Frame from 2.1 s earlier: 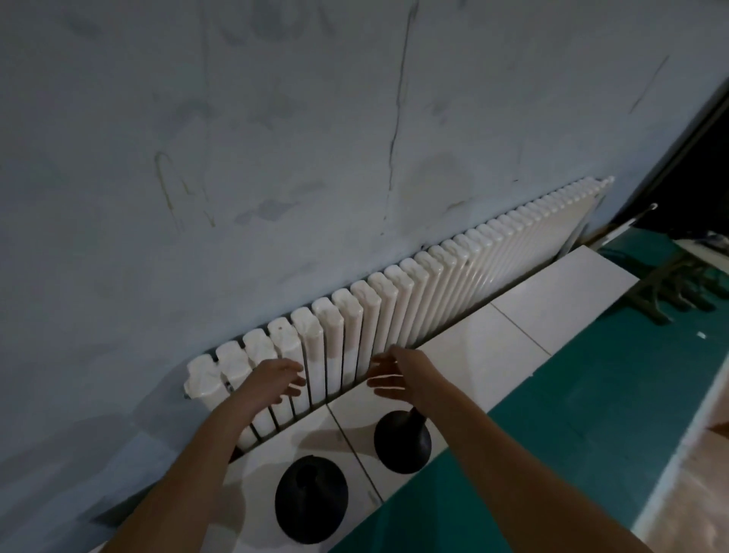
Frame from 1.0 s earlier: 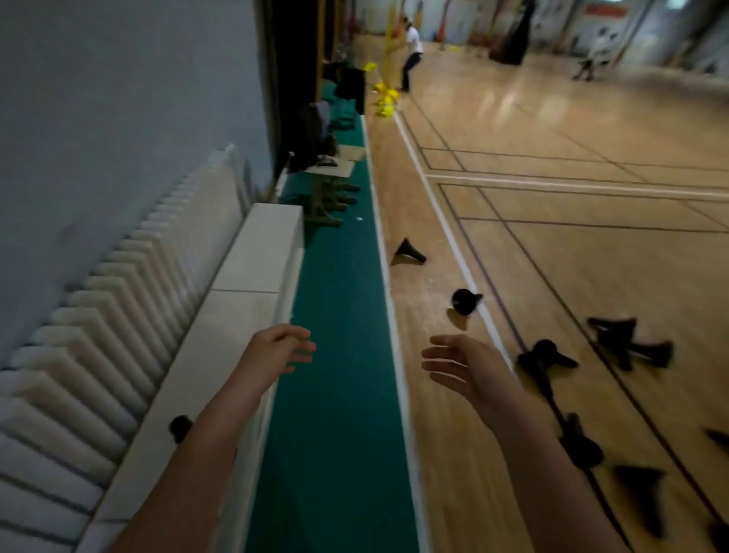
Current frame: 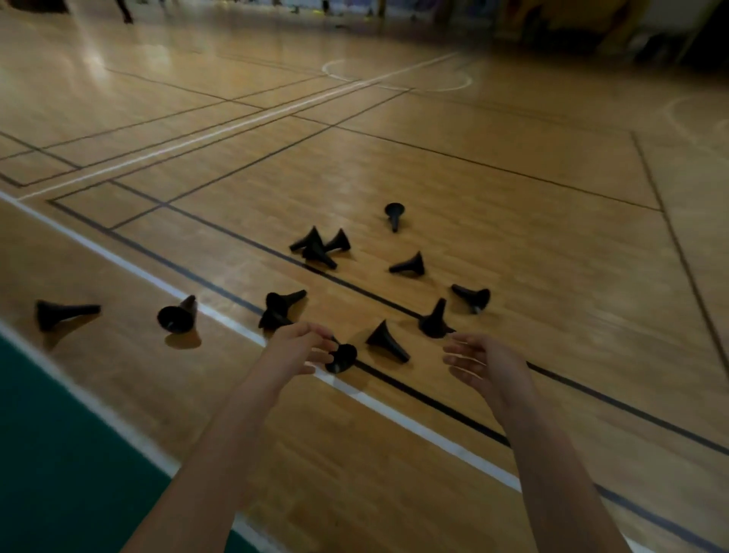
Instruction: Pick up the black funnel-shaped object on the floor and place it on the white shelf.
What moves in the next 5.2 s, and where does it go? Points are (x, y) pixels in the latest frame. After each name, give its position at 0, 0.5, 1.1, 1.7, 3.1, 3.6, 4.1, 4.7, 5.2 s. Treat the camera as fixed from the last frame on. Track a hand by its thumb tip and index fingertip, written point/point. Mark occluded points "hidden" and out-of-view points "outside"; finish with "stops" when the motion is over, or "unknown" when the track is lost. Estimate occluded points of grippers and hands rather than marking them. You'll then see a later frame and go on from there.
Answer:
black funnel-shaped cone: (341, 356) (341, 356) (341, 356) (341, 356) (341, 356) (341, 356) (341, 356) (337, 349) (352, 290)
left hand: (319, 332)/(334, 335) (360, 284)/(371, 288) (358, 249)/(367, 253) (320, 194)/(328, 198) (351, 176)/(353, 182) (338, 232)/(338, 239) (325, 304)/(328, 309) (334, 320)/(328, 326) (343, 253)/(339, 260)
right hand: (469, 337)/(451, 338) (467, 303)/(454, 303) (440, 249)/(431, 251) (379, 196)/(372, 198) (389, 199)/(383, 200) (379, 254)/(375, 257) (344, 328)/(349, 336) (342, 337)/(355, 347) (368, 278)/(367, 289)

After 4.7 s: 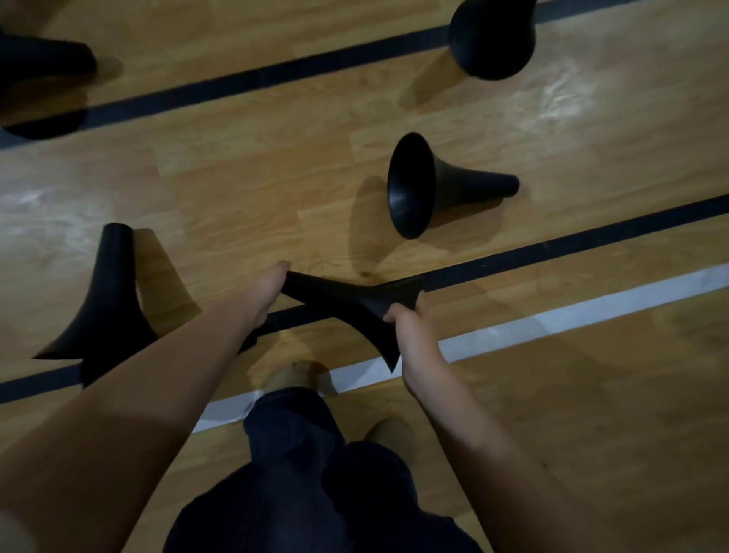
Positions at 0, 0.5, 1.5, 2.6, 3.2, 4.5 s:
black funnel-shaped cone: (359, 308) (412, 268) hidden hidden hidden hidden
left hand: (289, 260)/(282, 272) outside unknown

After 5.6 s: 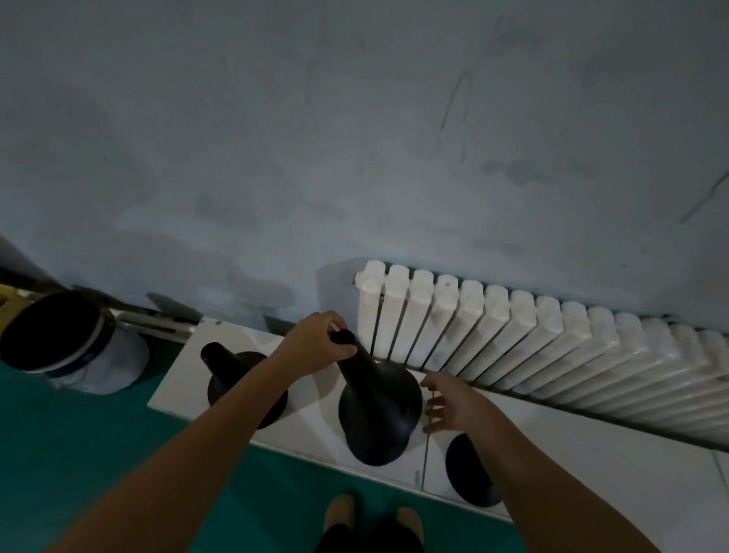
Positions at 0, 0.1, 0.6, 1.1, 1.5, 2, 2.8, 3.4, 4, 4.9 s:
black funnel-shaped cone: (374, 405) (379, 407) (428, 415) (428, 415) (428, 415) hidden hidden hidden hidden hidden
left hand: (354, 347)/(345, 333) (366, 369)/(358, 353) (381, 367)/(378, 364) (484, 272)/(490, 277) (567, 267)/(585, 274) (653, 478)/(666, 502) unknown
right hand: (416, 390)/(416, 393) (421, 388)/(420, 392) (451, 373)/(444, 377) (576, 304)/(563, 303) (718, 332)/(683, 318) outside unknown

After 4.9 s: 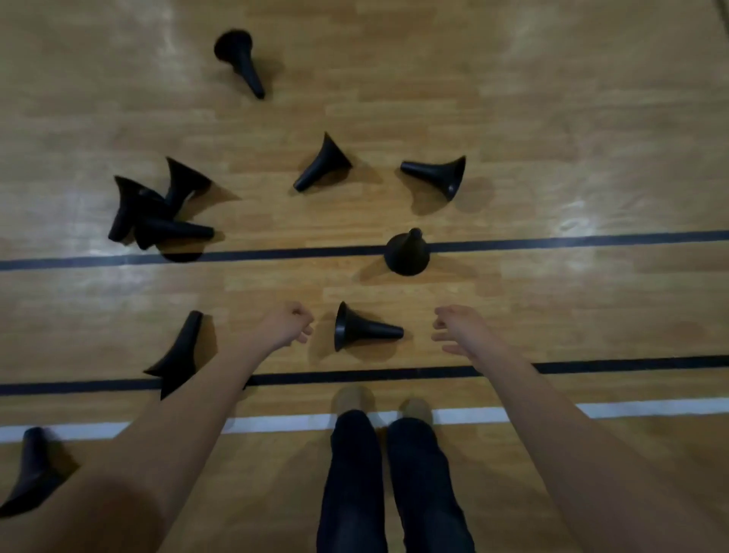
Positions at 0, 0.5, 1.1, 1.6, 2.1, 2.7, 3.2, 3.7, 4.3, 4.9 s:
black funnel-shaped cone: (362, 328) (361, 330) (362, 332) (367, 303) (435, 207) outside outside outside hidden hidden
left hand: (308, 314)/(312, 321) (344, 327)/(344, 329) (346, 317)/(347, 315) (342, 276)/(345, 274) (419, 136)/(396, 136) unknown
right hand: (439, 316)/(431, 316) (405, 329)/(408, 330) (408, 328)/(409, 328) (449, 292)/(447, 291) (641, 209)/(616, 202) outside unknown

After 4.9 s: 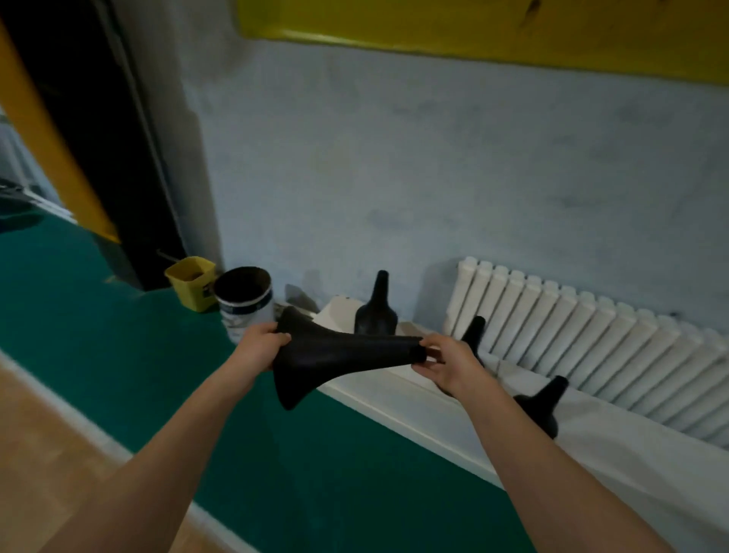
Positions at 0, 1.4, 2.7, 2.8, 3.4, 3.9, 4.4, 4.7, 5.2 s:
black funnel-shaped cone: (333, 355) (500, 296) (499, 322) (499, 322) hidden hidden hidden hidden hidden
left hand: (286, 340)/(294, 338) (469, 296)/(468, 300) (576, 288)/(578, 295) (600, 298)/(605, 303) outside (708, 538)/outside outside outside unknown
right hand: (421, 346)/(421, 343) (545, 284)/(549, 285) (646, 313)/(633, 311) (678, 329)/(661, 325) outside outside outside outside unknown

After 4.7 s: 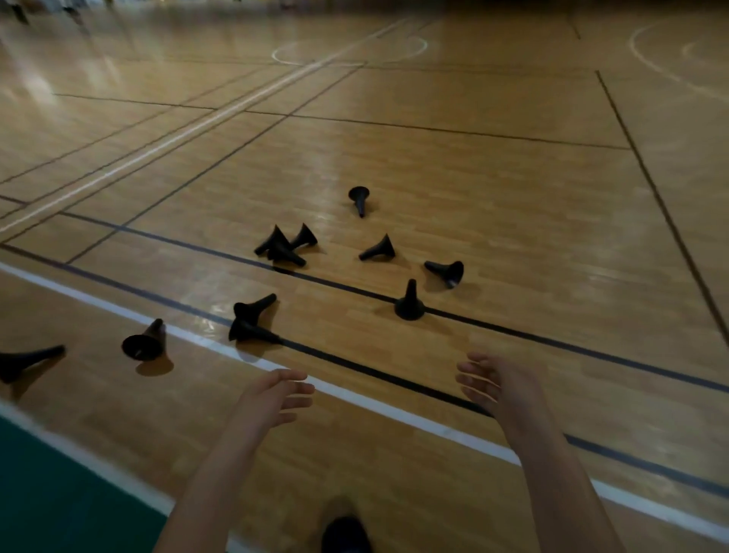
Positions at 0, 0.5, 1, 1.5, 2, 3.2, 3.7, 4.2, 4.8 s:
black funnel-shaped cone: (410, 302) (410, 302) (410, 302) (410, 302) (410, 302) (435, 233) (439, 164) (361, 145) (233, 208)
left hand: (297, 379)/(309, 377) (344, 254)/(354, 254) (404, 202)/(410, 203) (411, 191)/(416, 195) (408, 231)/(412, 236) (425, 200)/(422, 200) (415, 136)/(413, 137) (331, 131)/(330, 131) (222, 200)/(220, 207)
right hand: (484, 361)/(467, 360) (468, 255)/(457, 256) (496, 210)/(487, 213) (470, 198)/(466, 203) (448, 239)/(446, 245) (456, 223)/(453, 224) (469, 148)/(465, 147) (387, 122)/(382, 117) (252, 162)/(247, 164)

